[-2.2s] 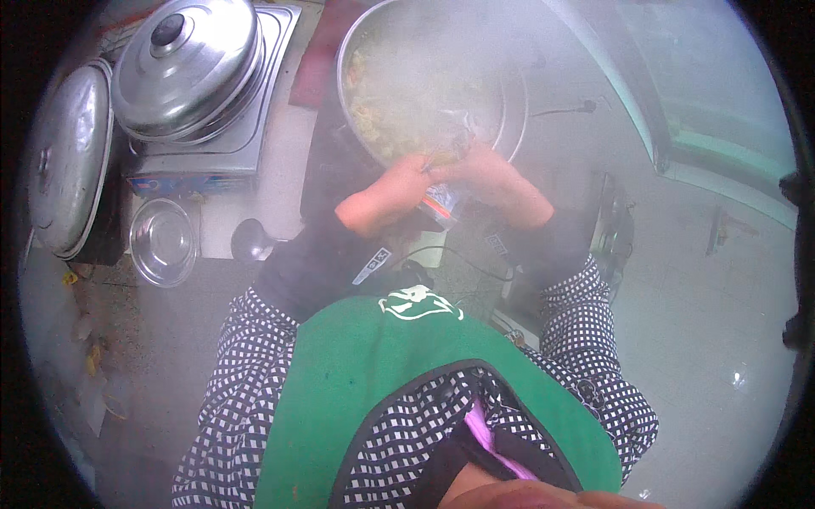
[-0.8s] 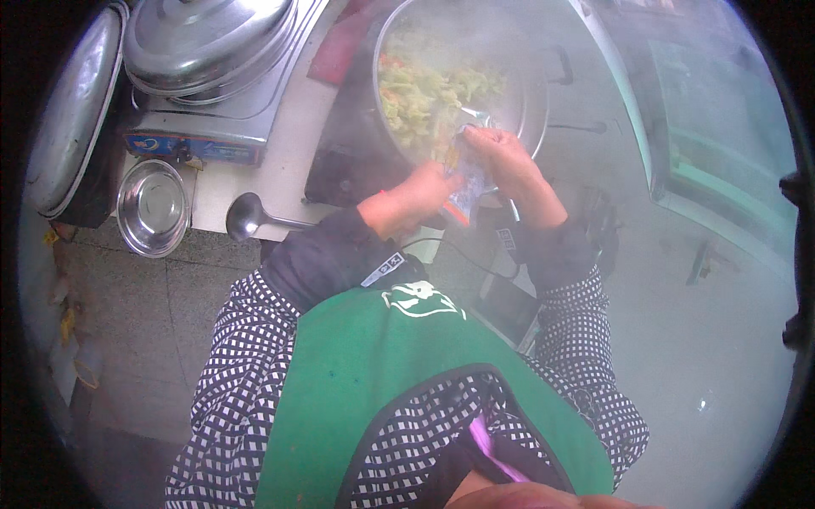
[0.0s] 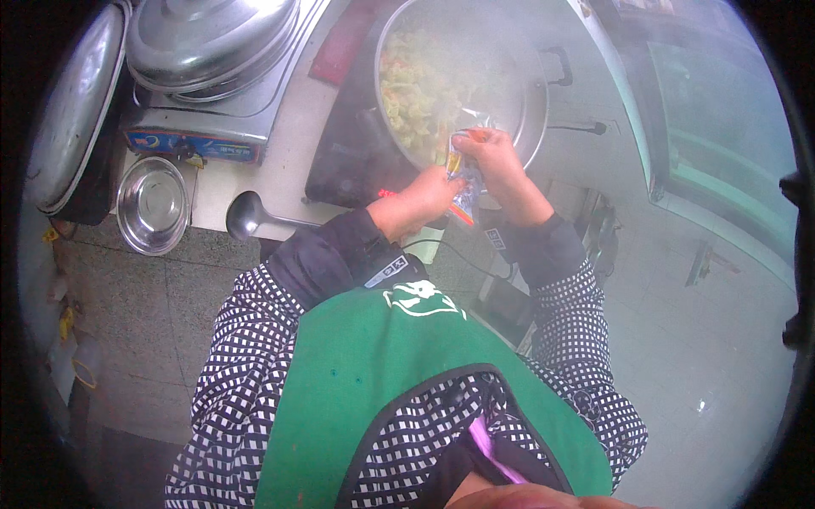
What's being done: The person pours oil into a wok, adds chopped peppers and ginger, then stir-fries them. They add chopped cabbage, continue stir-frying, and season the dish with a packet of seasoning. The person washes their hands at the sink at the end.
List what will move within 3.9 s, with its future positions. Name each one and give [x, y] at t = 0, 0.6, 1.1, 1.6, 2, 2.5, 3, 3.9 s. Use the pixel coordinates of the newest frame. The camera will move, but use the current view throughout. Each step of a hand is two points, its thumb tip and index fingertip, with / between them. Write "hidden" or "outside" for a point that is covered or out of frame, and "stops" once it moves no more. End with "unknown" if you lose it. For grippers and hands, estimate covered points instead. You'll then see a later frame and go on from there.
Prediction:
blue and orange seasoning packet: [466, 172] [463, 177] [431, 211] [254, 227] [196, 242] [216, 239] [234, 234] [336, 219]
left hand: [464, 183]/[465, 194] [457, 185]/[453, 189] [411, 236]/[405, 221] [250, 248]/[245, 237] [195, 255]/[190, 243] [211, 261]/[203, 248] [229, 266]/[223, 249] [315, 260]/[318, 211]
right hand: [455, 140]/[453, 144] [464, 130]/[457, 137] [457, 176]/[450, 153] [444, 127]/[440, 115] [484, 108]/[490, 94] [355, 203]/[342, 191] [344, 174]/[338, 167] [359, 233]/[343, 191]

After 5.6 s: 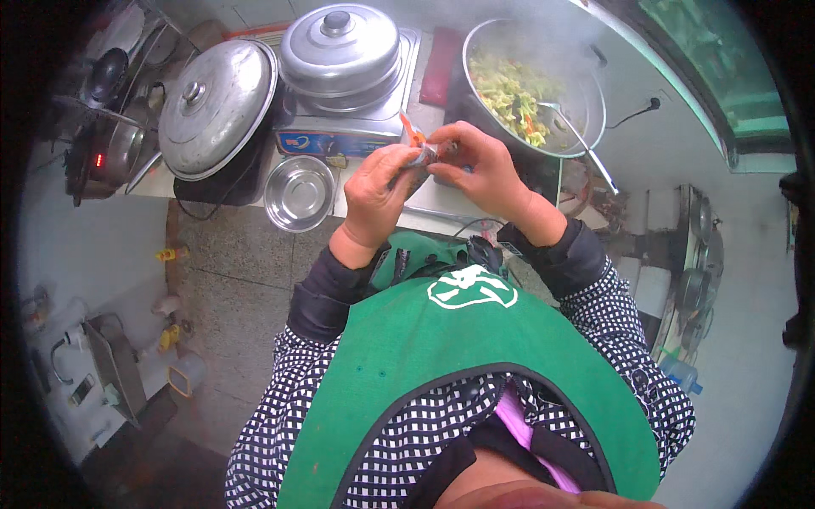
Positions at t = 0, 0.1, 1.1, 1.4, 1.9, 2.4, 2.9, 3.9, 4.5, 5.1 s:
blue and orange seasoning packet: [419, 148] [418, 148] [469, 143] [452, 150] [423, 160] [404, 153] [441, 164] [432, 161] [379, 168] [399, 166]
left hand: [418, 170]/[416, 148] [415, 170]/[414, 149] [455, 164]/[461, 155] [443, 162]/[448, 154] [417, 166]/[418, 155] [403, 164]/[399, 155] [437, 177]/[440, 164] [436, 176]/[435, 167] [406, 182]/[408, 177] [375, 182]/[364, 162]
right hand: [434, 164]/[428, 146] [433, 168]/[426, 145] [496, 169]/[486, 166] [484, 165]/[477, 159] [445, 165]/[437, 154] [428, 167]/[428, 166] [454, 172]/[453, 177] [455, 174]/[465, 167] [426, 183]/[424, 177] [425, 164]/[418, 153]

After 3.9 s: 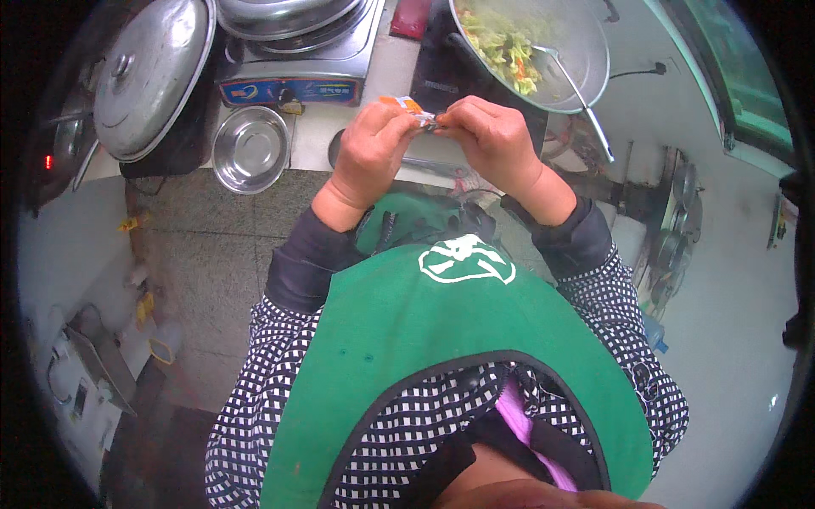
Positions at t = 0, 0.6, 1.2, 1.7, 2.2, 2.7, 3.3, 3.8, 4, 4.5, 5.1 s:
blue and orange seasoning packet: [411, 115] [353, 121] [376, 116] [372, 99] [224, 169] [129, 151] [175, 89] [144, 88] stops
left hand: [414, 132]/[414, 122] [377, 139]/[380, 133] [340, 135]/[327, 113] [285, 178]/[281, 172] [241, 257]/[239, 252] [152, 314]/[151, 311] [106, 304]/[106, 302] [64, 354]/[64, 341] [60, 364]/[59, 347] [58, 347]/[58, 334] [60, 330]/[62, 324]
right hand: [440, 131]/[453, 124] [402, 139]/[400, 133] [399, 113]/[391, 100] [384, 92]/[387, 87] [236, 157]/[233, 148] [123, 145]/[130, 136] [173, 83]/[178, 72] [53, 253]/[52, 246] [50, 323]/[45, 322] [57, 333]/[59, 333] [60, 342]/[65, 343]

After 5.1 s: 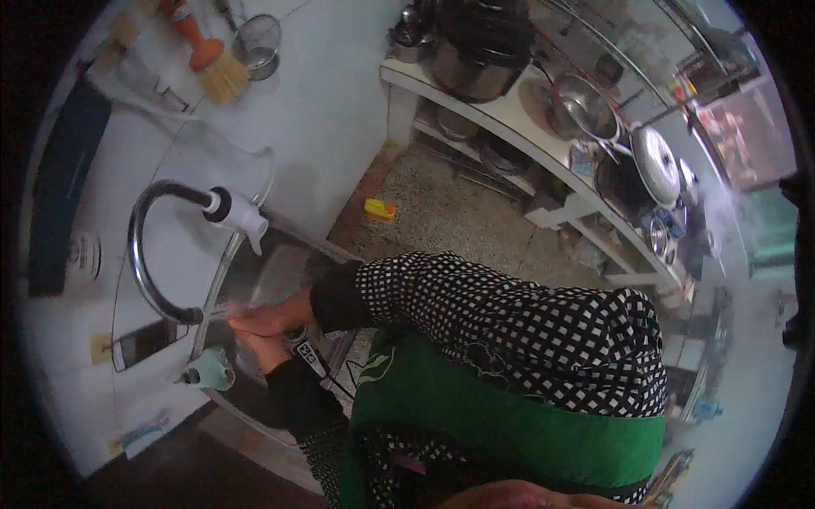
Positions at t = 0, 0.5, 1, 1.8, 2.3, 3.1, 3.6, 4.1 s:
clear and white plastic packet: hidden hidden hidden hidden hidden [445, 106] [487, 151] [620, 205]
white faucet lever: [256, 234] [256, 234] [256, 234] [255, 217] [211, 288] [211, 288] hidden hidden
left hand: [234, 305]/[244, 298] [250, 303]/[253, 299] [246, 317]/[246, 318] [276, 323]/[268, 317] [279, 326]/[274, 317] [313, 295]/[319, 295] [460, 188]/[454, 164] [609, 206]/[613, 202]
right hand: [246, 330]/[250, 337] [253, 277]/[249, 275] [235, 274]/[234, 266] [247, 244]/[239, 244] [410, 137]/[406, 139] [447, 131]/[454, 124] [511, 148]/[507, 153] [639, 216]/[636, 215]

